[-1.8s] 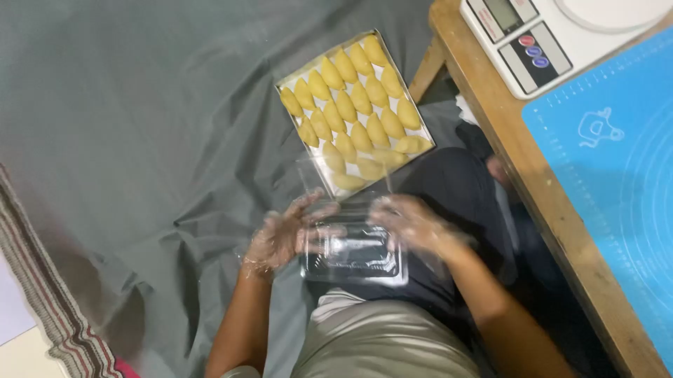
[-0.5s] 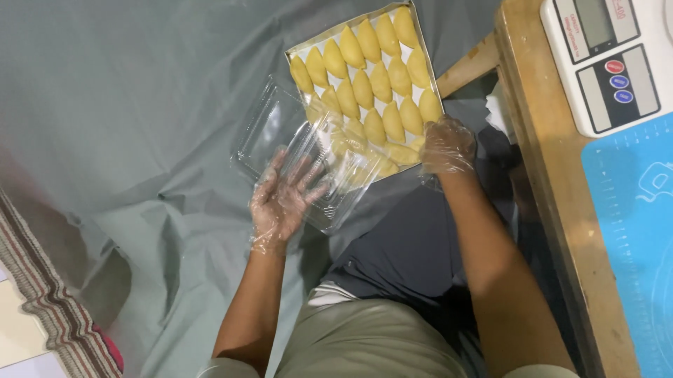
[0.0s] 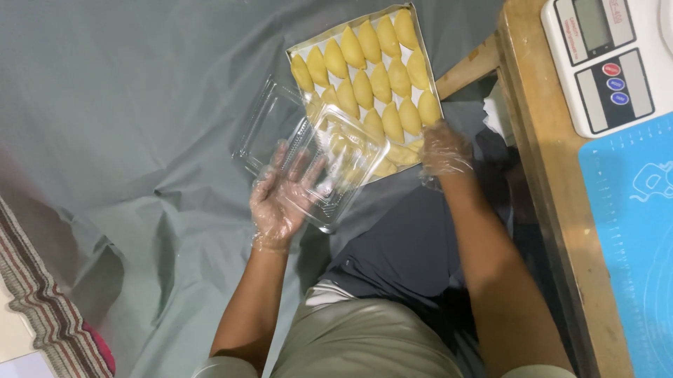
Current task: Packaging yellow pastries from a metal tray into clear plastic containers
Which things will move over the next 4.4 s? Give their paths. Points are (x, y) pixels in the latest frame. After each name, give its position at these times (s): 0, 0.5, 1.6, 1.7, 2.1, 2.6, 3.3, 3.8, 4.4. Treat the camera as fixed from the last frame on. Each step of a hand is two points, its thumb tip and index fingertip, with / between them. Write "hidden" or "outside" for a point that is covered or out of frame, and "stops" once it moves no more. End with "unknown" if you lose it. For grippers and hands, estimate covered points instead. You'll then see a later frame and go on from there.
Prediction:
clear plastic clamshell container: (309, 153) (306, 139) (337, 118) (336, 118) (333, 121) (292, 128) (309, 137) (311, 140) (304, 137)
yellow crescent pastry: (416, 145) (425, 140) (334, 177) (333, 177) (330, 173) (291, 176) (297, 182) stops
yellow crescent pastry: (401, 155) (401, 155) (401, 155) (401, 155) (401, 155) (401, 155) (396, 152) (397, 154) (426, 130)
left hand: (270, 173)/(281, 145) (280, 165)/(287, 138) (313, 160)/(319, 118) (313, 159)/(317, 118) (309, 158)/(316, 120) (262, 160)/(269, 128) (273, 162)/(287, 129) (276, 162)/(289, 132) (278, 160)/(285, 130)
right hand: (426, 129)/(434, 123) (425, 138)/(428, 131) (331, 184)/(335, 161) (333, 185)/(340, 160) (344, 181)/(345, 157) (413, 147)/(418, 136) (398, 152)/(408, 146) (396, 153)/(401, 149) (414, 136)/(424, 126)

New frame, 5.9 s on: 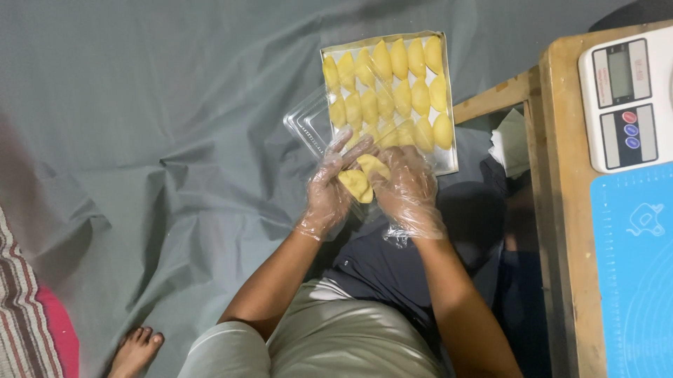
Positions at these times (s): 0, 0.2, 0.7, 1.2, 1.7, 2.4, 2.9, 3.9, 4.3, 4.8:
clear plastic clamshell container: (355, 142) (356, 143) (357, 140) (353, 141) (321, 134) (331, 137) (338, 138) (341, 153) stops
yellow crescent pastry: (355, 185) (355, 186) (356, 186) (351, 185) (311, 172) (319, 177) (325, 179) (342, 186) stops
yellow crescent pastry: (373, 166) (374, 167) (375, 166) (367, 165) (327, 156) (339, 162) (346, 164) (362, 171) stops
yellow crescent pastry: (389, 174) (389, 174) (389, 174) (389, 174) (389, 174) (385, 173) (392, 168) (378, 153) stops
left hand: (338, 159)/(349, 132) (335, 160)/(344, 136) (337, 158)/(347, 133) (329, 155)/(341, 129) (281, 149)/(299, 122) (296, 156)/(314, 126) (302, 156)/(322, 125) (324, 160)/(338, 137) stops
right hand: (374, 172)/(383, 160) (367, 170)/(380, 158) (375, 177)/(381, 164) (371, 173)/(370, 157) (459, 136)/(462, 129) (384, 172)/(392, 168) (399, 170)/(399, 164) (390, 161)/(388, 152) (381, 167)/(392, 148) (383, 161)/(393, 157)

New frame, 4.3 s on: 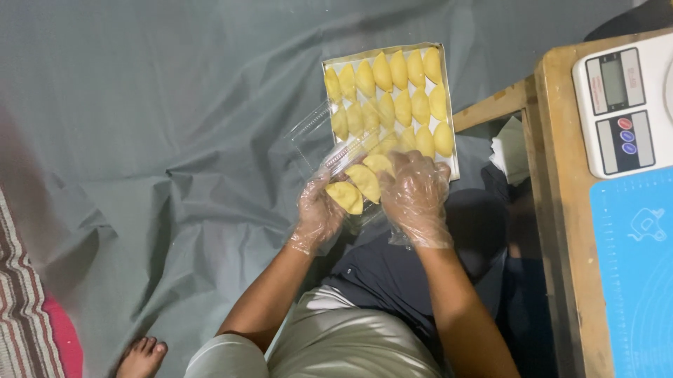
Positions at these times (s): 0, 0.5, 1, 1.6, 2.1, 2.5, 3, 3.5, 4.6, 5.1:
clear plastic clamshell container: (345, 161) (342, 157) (343, 158) (339, 157) (287, 131) (312, 143) (304, 139) (311, 141) (328, 160) (291, 153)
yellow crescent pastry: (345, 196) (342, 196) (342, 196) (337, 196) (287, 176) (308, 186) (299, 185) (306, 184) (327, 198) (293, 178)
yellow crescent pastry: (364, 182) (361, 181) (361, 180) (357, 181) (300, 156) (324, 168) (315, 166) (323, 166) (347, 186) (293, 160)
yellow crescent pastry: (380, 165) (383, 164) (376, 163) (372, 161) (312, 135) (338, 149) (330, 146) (339, 146) (364, 175) (289, 141)
left hand: (327, 172)/(340, 148) (324, 171)/(339, 146) (322, 171)/(337, 150) (319, 174)/(333, 147) (257, 163)/(265, 137) (282, 170)/(294, 142) (272, 171)/(284, 142) (279, 167)/(292, 138) (315, 172)/(318, 152) (286, 183)/(268, 165)
right hand: (383, 175)/(393, 156) (385, 170)/(394, 165) (376, 171)/(387, 161) (370, 166)/(386, 152) (373, 185)/(377, 173) (364, 192)/(370, 184) (358, 189)/(363, 184) (358, 192)/(372, 187) (388, 179)/(389, 171) (376, 192)/(379, 181)

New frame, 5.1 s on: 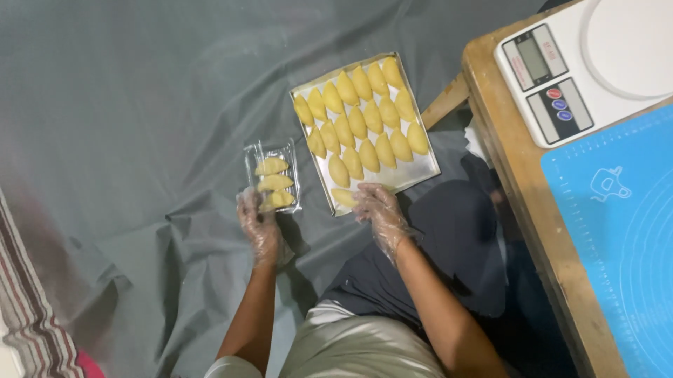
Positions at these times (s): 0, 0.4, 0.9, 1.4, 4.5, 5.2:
clear plastic clamshell container: (272, 176) (277, 170) (277, 165) (279, 166) (309, 153) (324, 164)
yellow crescent pastry: (279, 200) (289, 192) hidden hidden hidden (340, 186)
yellow crescent pastry: (276, 183) (281, 178) hidden hidden hidden (330, 171)
yellow crescent pastry: (271, 166) (273, 163) (277, 162) (281, 160) hidden (321, 156)
left hand: (273, 205)/(253, 192) (300, 193)/(290, 186) (316, 168)/(273, 166) (314, 174)/(299, 157) (291, 148)/(277, 130) (306, 223)/(283, 199)
right hand: (356, 198)/(359, 187) (359, 200)/(359, 191) (358, 204)/(359, 194) (357, 198)/(356, 192) outside outside

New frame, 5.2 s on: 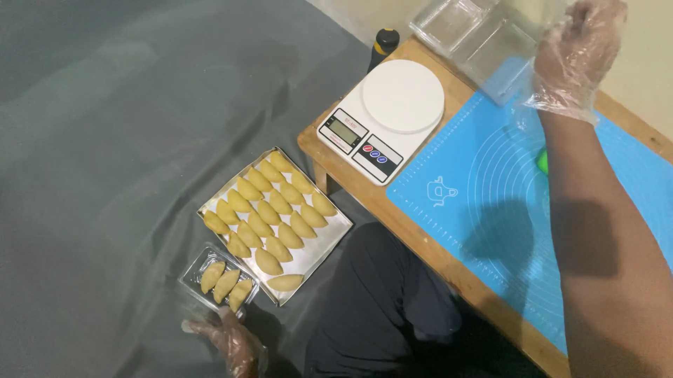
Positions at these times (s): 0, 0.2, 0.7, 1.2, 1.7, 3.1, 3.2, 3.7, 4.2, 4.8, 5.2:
clear plastic clamshell container: (219, 281) (206, 278) (179, 280) stops
yellow crescent pastry: (240, 294) (234, 287) (218, 277) stops
yellow crescent pastry: (226, 285) (222, 276) (207, 264) stops
yellow crescent pastry: (212, 276) (211, 263) (197, 252) stops
clear plastic clamshell container: (478, 42) (481, 45) (443, 31) (358, 229) (383, 261) (409, 263) (411, 261) (418, 267) (438, 285) (438, 282) (415, 302)
left hand: (244, 335)/(211, 323) (209, 303)/(204, 303) (213, 316)/(194, 327) (251, 291)/(269, 237) (328, 303)/(309, 240) (351, 306)/(341, 251) (352, 308)/(342, 252) (358, 321)/(347, 256) (367, 338)/(357, 275) (385, 354)/(364, 277) (336, 347)/(337, 263)
right hand: (570, 36)/(575, 23) (574, 14)/(585, 27) (533, 38)/(562, 64) (405, 289)/(388, 287) (373, 363)/(373, 303) (360, 337)/(358, 317) (360, 337)/(359, 319) (365, 329)/(363, 315) (373, 309)/(366, 292) (410, 300)/(382, 287) (433, 263)/(426, 270)

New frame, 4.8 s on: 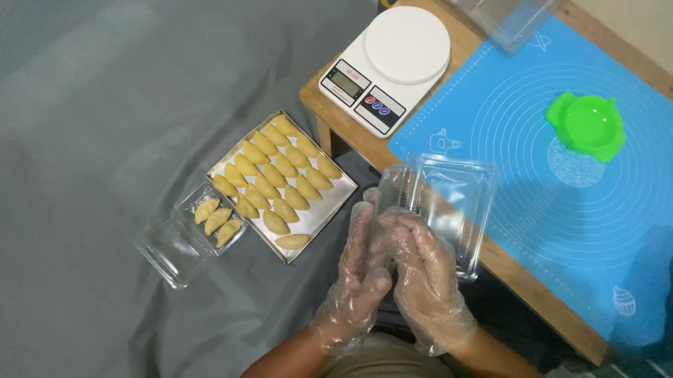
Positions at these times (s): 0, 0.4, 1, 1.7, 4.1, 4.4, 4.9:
clear plastic clamshell container: (436, 213) (412, 229) (392, 240) (391, 281) (336, 266) (279, 265) (248, 264)
left hand: (383, 277)/(365, 211) (336, 269)/(338, 198) (298, 253)/(325, 199) (321, 293)/(331, 209) (283, 262)/(288, 220) (204, 268)/(224, 216) (199, 287)/(212, 253)
right hand: (409, 232)/(382, 223) (432, 196)/(423, 195) (432, 195)/(436, 182) (418, 240)/(399, 207) (362, 31)/(364, 1) (275, 235)/(278, 207) (265, 246)/(258, 240)

